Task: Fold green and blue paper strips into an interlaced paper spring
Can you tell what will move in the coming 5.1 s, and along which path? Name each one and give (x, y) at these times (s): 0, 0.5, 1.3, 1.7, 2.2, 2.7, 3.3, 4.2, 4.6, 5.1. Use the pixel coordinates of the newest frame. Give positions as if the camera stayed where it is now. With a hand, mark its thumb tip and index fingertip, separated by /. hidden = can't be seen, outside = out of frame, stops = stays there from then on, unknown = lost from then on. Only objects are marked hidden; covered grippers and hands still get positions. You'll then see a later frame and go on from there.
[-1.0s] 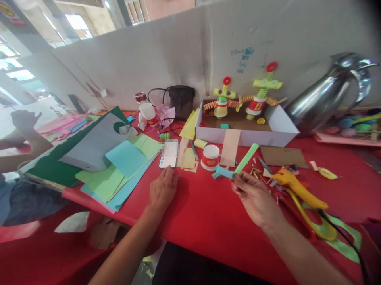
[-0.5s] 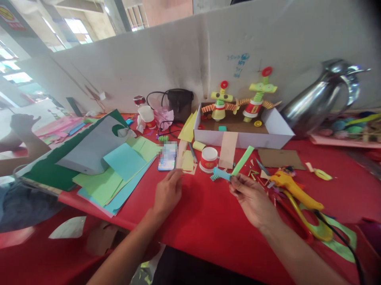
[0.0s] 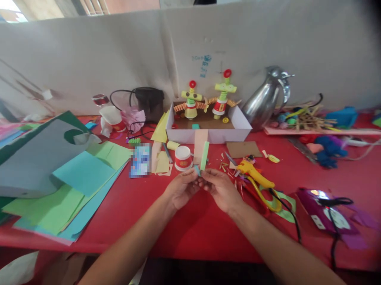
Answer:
left hand: (202, 173)/(201, 173) (204, 173)/(207, 176) (201, 169)/(205, 171) (199, 175)/(198, 170) (204, 181)/(207, 175) (203, 180)/(203, 170) (198, 176)/(199, 174) (202, 175)/(202, 174) (201, 172)/(206, 175) (197, 170)/(203, 170)
right hand: (201, 173)/(200, 175) (203, 174)/(203, 176) (201, 172)/(199, 176) (199, 177)/(196, 169) (202, 179)/(200, 180) (203, 174)/(202, 176) (201, 173)/(199, 175) (199, 174)/(204, 181) (200, 175)/(205, 180) (200, 181)/(200, 175)

